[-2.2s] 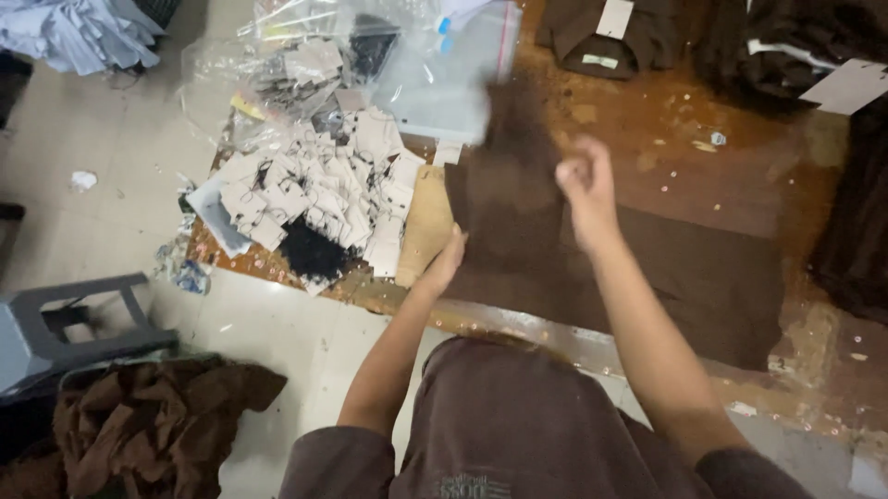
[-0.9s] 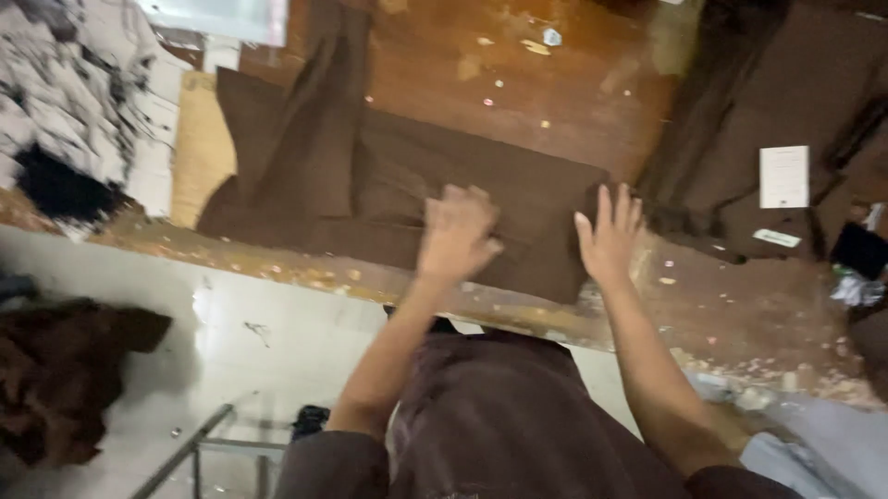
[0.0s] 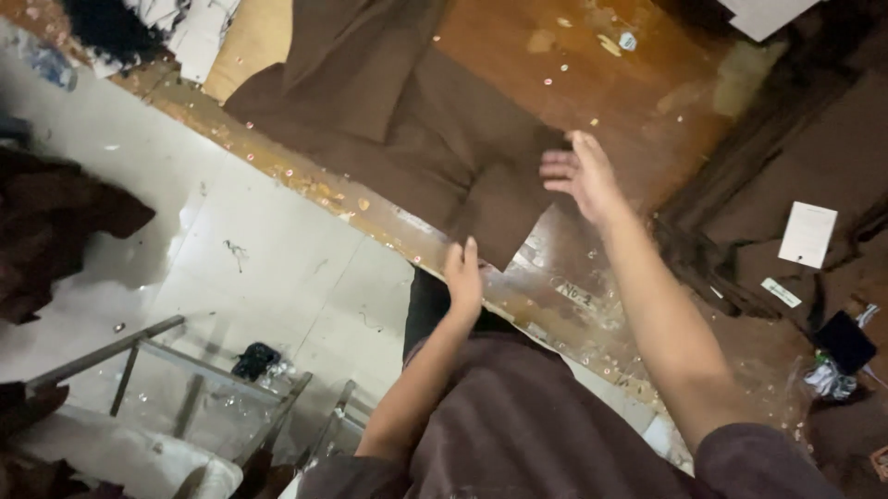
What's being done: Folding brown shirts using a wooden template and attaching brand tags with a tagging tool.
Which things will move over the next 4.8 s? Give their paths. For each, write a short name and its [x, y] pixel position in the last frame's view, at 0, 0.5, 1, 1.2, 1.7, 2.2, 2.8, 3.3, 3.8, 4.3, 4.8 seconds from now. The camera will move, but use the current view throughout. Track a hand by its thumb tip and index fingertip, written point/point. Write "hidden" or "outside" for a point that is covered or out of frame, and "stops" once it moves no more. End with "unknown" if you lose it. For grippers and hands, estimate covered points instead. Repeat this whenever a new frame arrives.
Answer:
brown collared shirt: [416, 136] [393, 122] [322, 81] [333, 70] [351, 62] [379, 109] [395, 102] [393, 96] [406, 89] [385, 81] [370, 39]
square wooden folding board: [253, 42] [253, 42] [253, 42] [253, 42] [366, 127] [399, 209] [433, 201] [433, 198] [491, 193] [570, 171] [571, 166]
left hand: [473, 239]/[464, 247] [489, 260]/[456, 209] [236, 106]/[245, 119] [245, 115]/[244, 126] [259, 159]/[258, 168] [322, 187]/[309, 177] [337, 170]/[338, 165] [346, 169]/[333, 159] [351, 160]/[343, 161] [312, 118]/[304, 118] [189, 3]/outside
right hand: [566, 148]/[569, 142] [510, 192]/[502, 187] [223, 9]/outside outside outside [438, 136]/[444, 106] [470, 119]/[485, 99] [473, 108]/[488, 101] [499, 240]/[497, 240] [542, 242]/[564, 241] [326, 48]/[349, 23]

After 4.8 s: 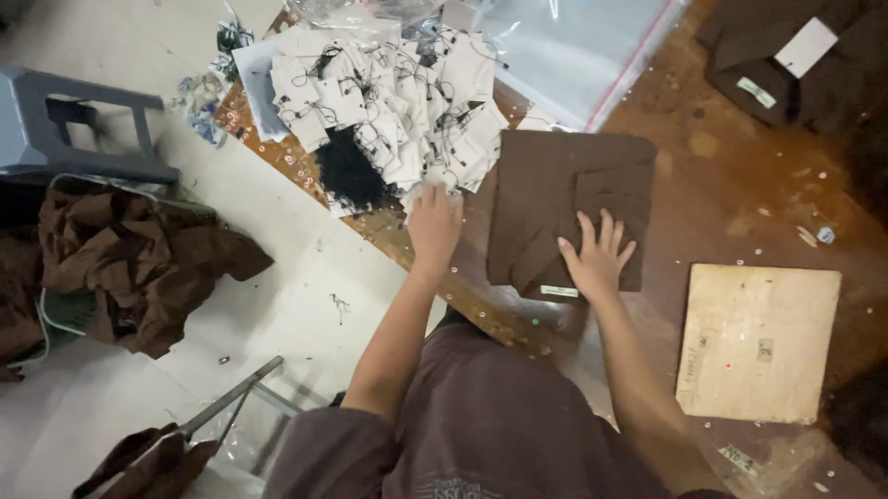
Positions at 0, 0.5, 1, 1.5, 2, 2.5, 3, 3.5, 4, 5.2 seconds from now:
brown collared shirt: [572, 211] [572, 211] [572, 211] [572, 211] [587, 226] [585, 225] [594, 244] stops
white hang tag with string: hidden hidden [583, 336] [666, 437] [659, 404] [630, 382] [625, 394] [619, 412] [618, 413] [614, 396]
left hand: [463, 204]/[445, 191] [459, 171]/[444, 144] [547, 246]/[566, 238] [611, 328]/[617, 319] [581, 345]/[590, 327] [577, 313]/[577, 310] [576, 288]/[578, 286] [590, 310]/[599, 281] [600, 328]/[620, 299] [612, 326]/[618, 312]
right hand: [562, 242]/[581, 218] [566, 243]/[585, 220] [597, 260]/[614, 232] [604, 345]/[608, 315] [695, 330]/[686, 346] [570, 306]/[566, 306] [576, 341]/[578, 324] [592, 339]/[596, 338] [596, 316]/[598, 309] [607, 318]/[603, 317]

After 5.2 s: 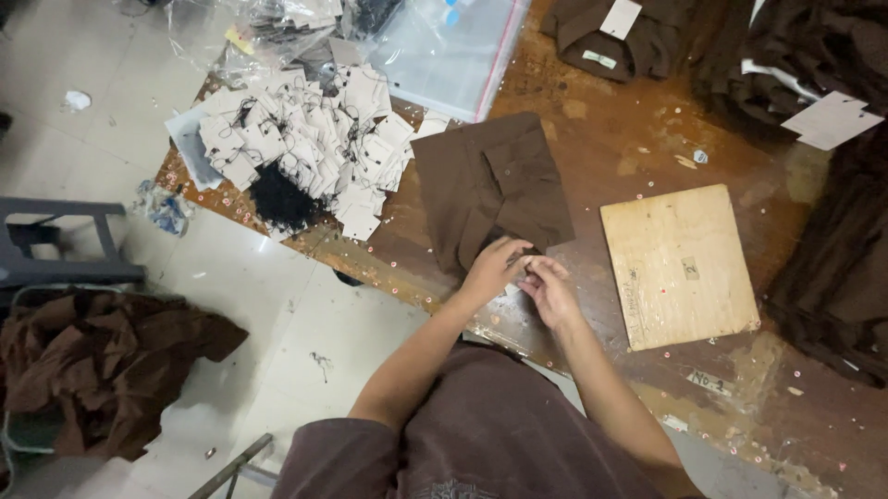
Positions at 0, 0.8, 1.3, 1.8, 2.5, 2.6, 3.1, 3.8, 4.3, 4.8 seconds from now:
brown collared shirt: [493, 189] [488, 161] [519, 94] outside [681, 31] stops
white hang tag with string: [516, 288] [509, 261] [508, 139] outside [644, 0] stops
brown collared shirt: hidden hidden hidden hidden hidden hidden outside outside outside [732, 488]
left hand: [528, 257]/[531, 244] [456, 233]/[442, 227] [504, 156]/[483, 140] outside [580, 418]/[613, 425] [596, 494]/outside outside outside outside [565, 428]/[538, 416]
right hand: [532, 260]/[530, 262] [515, 283]/[522, 272] [546, 133]/[547, 120] outside [595, 429]/[616, 421] outside outside outside outside unknown

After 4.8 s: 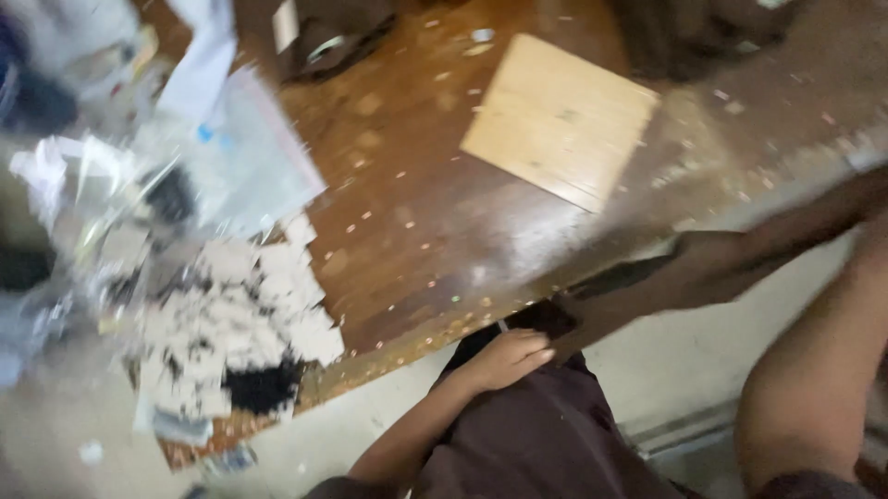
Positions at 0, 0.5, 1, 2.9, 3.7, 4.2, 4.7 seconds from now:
square wooden folding board: [559, 122] [559, 122] hidden [639, 71] [394, 263] [399, 259] [373, 228]
brown collared shirt: [708, 270] [506, 202] [511, 178] [498, 190] [498, 190] [549, 219] [519, 211]
left hand: [556, 354]/[534, 364] [389, 332]/[369, 316] [414, 164]/[392, 147] [419, 206]/[409, 185] [338, 342]/[321, 337] [436, 397]/[432, 382] [347, 309]/[328, 299]

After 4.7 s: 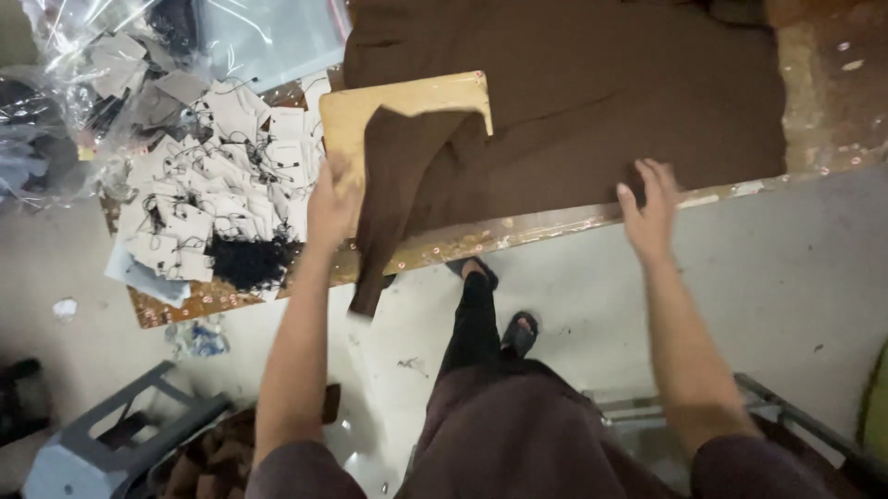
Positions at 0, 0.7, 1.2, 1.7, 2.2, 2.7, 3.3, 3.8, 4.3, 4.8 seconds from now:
square wooden folding board: [395, 111] [379, 169] stops
brown collared shirt: [569, 118] [563, 64] [559, 73] [561, 69] [538, 104] [516, 97] [533, 101] [562, 120] [551, 146] [513, 138]
left hand: [356, 177]/[335, 164] [448, 162]/[449, 139] [410, 38]/[398, 50] [396, 34]/[381, 32] [398, 163]/[388, 146] [389, 147]/[402, 137] [460, 161]/[448, 136] [757, 179]/[746, 124] [706, 187]/[697, 169] [684, 179]/[625, 173]
right hand: [645, 173]/[661, 155] outside outside [702, 10]/outside [491, 3]/outside [466, 76]/[453, 74] [443, 86]/[438, 57] [770, 46]/[783, 2] [711, 51]/[705, 33] [653, 106]/[636, 106]

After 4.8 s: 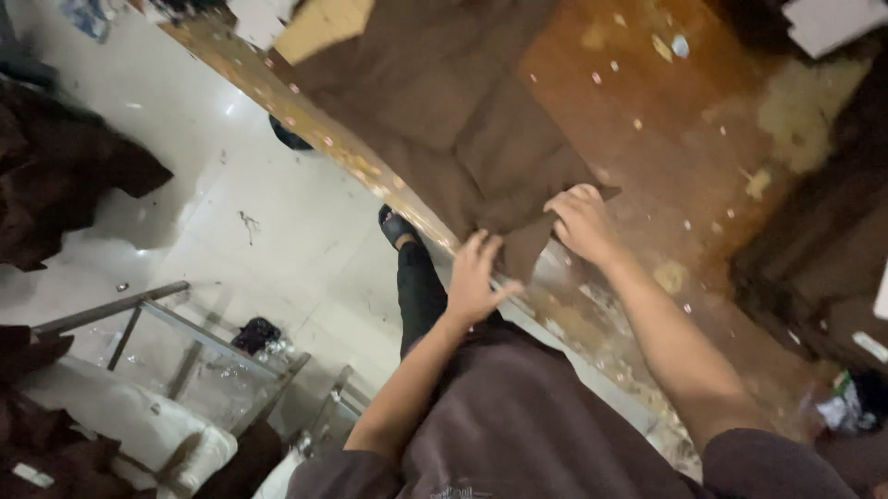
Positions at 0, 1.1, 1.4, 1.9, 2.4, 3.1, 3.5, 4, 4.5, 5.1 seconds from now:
square wooden folding board: [322, 25] [447, 145] [438, 202] [542, 175] [635, 184] stops
brown collared shirt: [451, 125] [386, 36] [395, 91] [433, 87] [403, 33] outside outside [413, 2] [431, 12] [431, 12]
left hand: [514, 276]/[490, 234] [314, 142]/[307, 133] [359, 170]/[355, 168] [399, 161]/[387, 168] [343, 73]/[338, 75] outside outside outside outside outside
right hand: [554, 216]/[546, 204] outside [446, 94]/[433, 64] [556, 218]/[552, 223] [431, 58]/[449, 24] [395, 7]/outside outside outside outside outside

